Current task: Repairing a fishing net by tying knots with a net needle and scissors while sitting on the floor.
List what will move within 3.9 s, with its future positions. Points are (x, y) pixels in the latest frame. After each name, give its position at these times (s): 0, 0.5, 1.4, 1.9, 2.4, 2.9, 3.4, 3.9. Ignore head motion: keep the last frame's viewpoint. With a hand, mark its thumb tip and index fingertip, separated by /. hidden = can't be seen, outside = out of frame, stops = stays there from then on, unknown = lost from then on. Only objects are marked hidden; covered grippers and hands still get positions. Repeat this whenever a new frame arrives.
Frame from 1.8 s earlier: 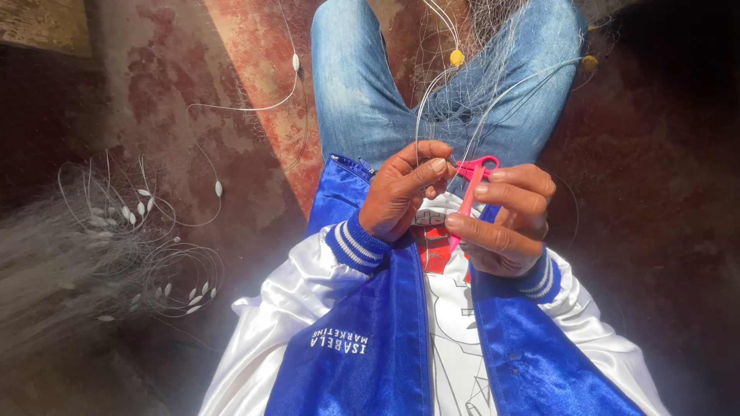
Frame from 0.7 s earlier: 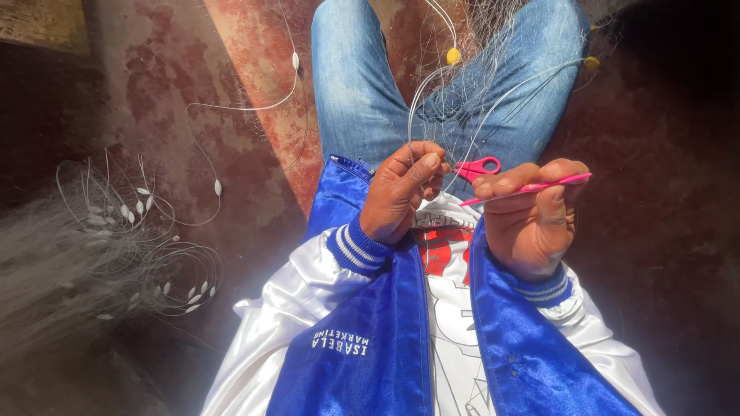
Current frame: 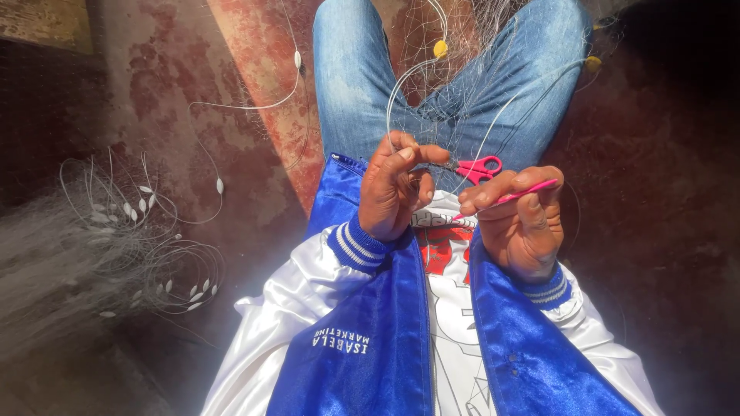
pink net needle: (509, 198) (507, 200) (538, 226) (572, 227) (617, 198) (584, 187) (547, 195) (548, 205)
left hand: (411, 149)/(414, 148) (420, 147)/(434, 140) (438, 156)/(443, 153) (440, 163)/(443, 163) (440, 164)/(442, 175) (416, 157)/(427, 157) (402, 165)/(406, 166) (412, 159)/(427, 144)
right hand: (535, 199)/(525, 186) (525, 202)/(514, 190) (566, 231)/(549, 216) (605, 236)/(594, 220) (648, 203)/(642, 186) (601, 194)/(591, 178) (557, 198)/(547, 187) (561, 213)/(545, 196)

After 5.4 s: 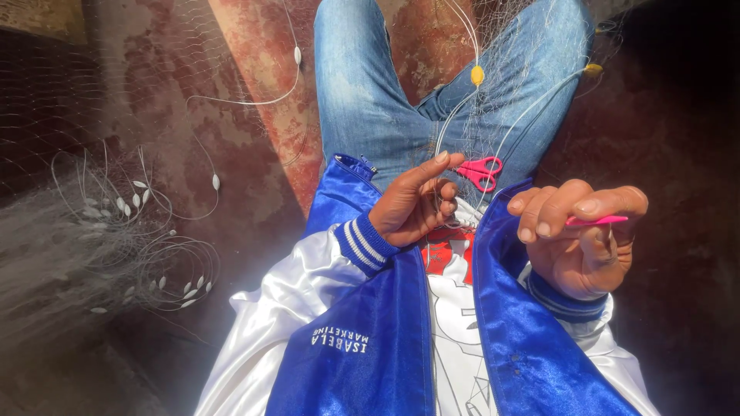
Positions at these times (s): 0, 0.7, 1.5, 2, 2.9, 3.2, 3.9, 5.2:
pink net needle: (584, 222) (461, 184) (510, 181) (527, 188) (452, 165) (454, 169) (458, 239) (517, 249)
fishing net with yellow floats: (483, 90) (468, 85) (469, 85) (469, 87) (472, 86) stops
left hand: (446, 158)/(462, 159) (404, 136)/(407, 135) (395, 135)/(401, 136) (405, 141)/(404, 133) (423, 152)/(421, 141) (428, 156)/(426, 144) (447, 156)/(456, 152) (449, 158)/(450, 161)
right hand: (590, 232)/(587, 218) (458, 171)/(446, 177) (513, 185)/(498, 182) (530, 189)/(521, 178) (454, 164)/(448, 158) (452, 168)/(446, 157) (447, 271)/(438, 261) (528, 264)/(510, 245)

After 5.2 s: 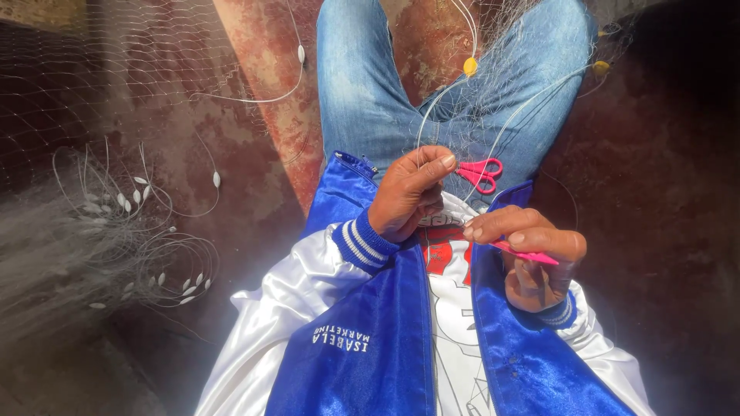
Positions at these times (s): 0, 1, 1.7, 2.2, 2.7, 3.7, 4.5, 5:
pink net needle: (520, 252) (525, 185) (450, 161) (408, 161) (397, 168) (399, 168) (402, 170) (406, 172)
pink-handled scissors: (474, 172) (474, 172) (474, 172) (474, 172) (456, 167) (461, 171) (455, 166) (455, 164)
fishing net with yellow floats: (481, 90) (471, 84) stops
left hand: (453, 159)/(454, 162) (405, 133)/(416, 126) (424, 149)/(420, 138) (392, 134)/(400, 131) (382, 135)/(386, 133) (388, 138)/(391, 133) (391, 139)/(394, 136) (395, 142)/(401, 140)
right hand: (532, 266)/(514, 248) (530, 189)/(516, 181) (454, 165)/(463, 155) (486, 181)/(496, 184) (454, 172)/(463, 161) (456, 172)/(458, 172) (458, 171)/(452, 169) (456, 169)/(454, 167)

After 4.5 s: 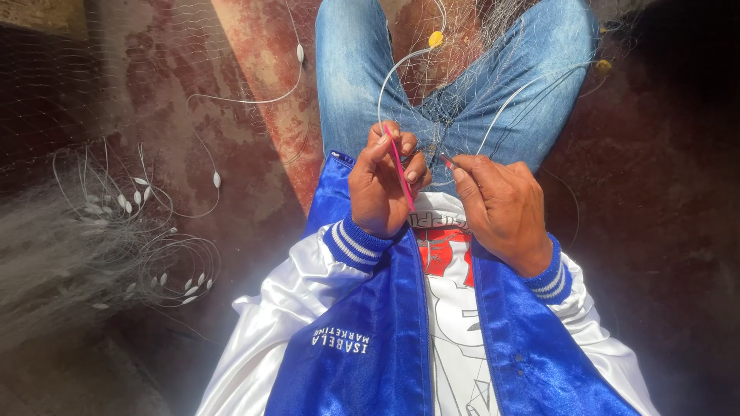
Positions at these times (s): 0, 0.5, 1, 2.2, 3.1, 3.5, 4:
pink net needle: (400, 170) (405, 172) (405, 173) (408, 176) (410, 178) (396, 160) (449, 122)
pink-handled scissors: (453, 165) (453, 163) (452, 159) (460, 171) (453, 178) (472, 180) (439, 158)
fishing net with yellow floats: (465, 83) (467, 82) (467, 82) (469, 82) (469, 84) (471, 63) outside
left hand: (388, 138)/(392, 135) (393, 142)/(399, 139) (396, 143)/(402, 140) (400, 145)/(407, 143) (405, 146)/(412, 146) (385, 120)/(390, 123) (455, 65)/(475, 56)
right hand: (456, 170)/(450, 168) (454, 168)/(452, 166) (452, 167)/(454, 167) (454, 168)/(455, 168) (449, 165)/(447, 166) (483, 157)/(475, 155) (496, 122)/(490, 100)

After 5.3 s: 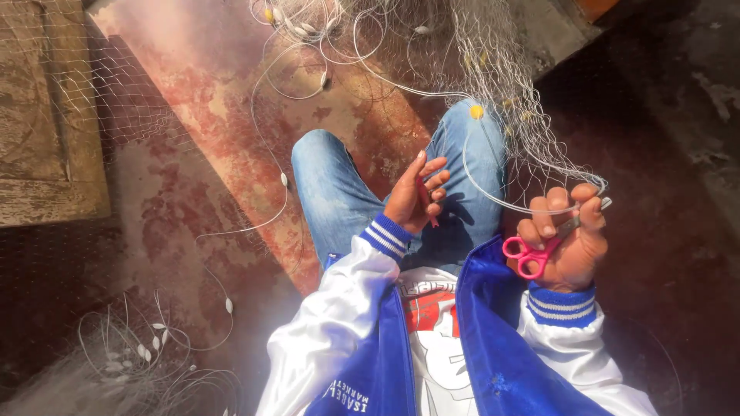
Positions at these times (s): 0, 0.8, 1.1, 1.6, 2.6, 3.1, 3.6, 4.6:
pink net needle: (424, 199) (354, 192) (358, 193) (362, 194) (354, 189) (357, 189) (409, 207) (269, 250)
pink-handled scissors: (539, 252) (556, 220) (536, 229) (501, 235) hidden hidden (458, 245) (551, 252)
fishing net with yellow floats: (509, 127) (485, 142) (478, 145) (449, 145) (425, 147) (443, 132) (429, 131) (470, 122)
left hand: (423, 151)/(445, 161) (338, 165)/(353, 157) (342, 165)/(357, 159) (334, 164)/(351, 160) (336, 161)/(347, 150) (353, 163)/(356, 155) (416, 181)/(422, 173) (235, 222)/(245, 228)
right hand: (594, 202)/(582, 197) (590, 190)/(584, 197) (562, 193)/(552, 196) (524, 182)/(505, 188) (481, 183)/(500, 162) (531, 184)/(563, 172) (458, 191)/(445, 179) (584, 224)/(588, 222)

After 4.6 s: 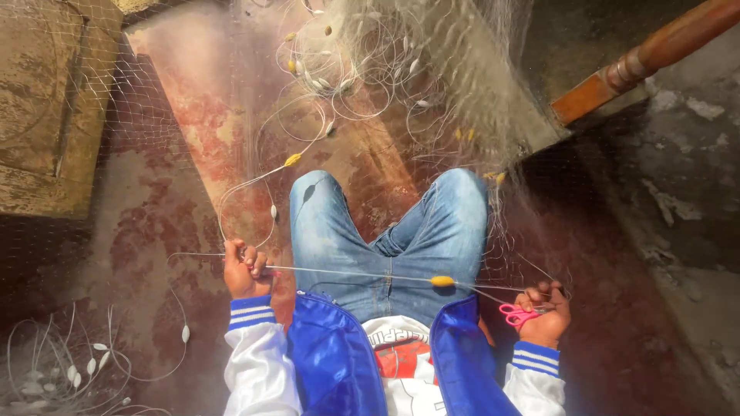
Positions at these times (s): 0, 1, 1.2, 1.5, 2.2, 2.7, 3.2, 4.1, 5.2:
pink net needle: (259, 272) (274, 243) (279, 243) (277, 244) (280, 245) (297, 239) (360, 247) (418, 218) (295, 220)
pink-handled scissors: (523, 313) (524, 344) (522, 344) (517, 344) (542, 345) (545, 339) (529, 338) (477, 336) (485, 271)
fishing net with yellow floats: (462, 185) (481, 209) (490, 213) (488, 205) (476, 206) (452, 197) (414, 173) (466, 167) (449, 176)
left hand: (232, 239)/(240, 247) (240, 219)/(254, 223) (249, 218)/(262, 221) (247, 218)/(260, 218) (257, 214)/(268, 216) (281, 207)/(292, 209) (366, 226)/(380, 229) (404, 180)/(438, 177) (277, 194)/(291, 183)
right hand: (553, 291)/(556, 289) (554, 329)/(550, 326) (544, 334)/(546, 343) (554, 332)/(550, 326) (568, 330)/(573, 332) (573, 313)/(573, 312) (421, 265)/(414, 266) (524, 316)/(518, 317) (521, 229)/(499, 233)

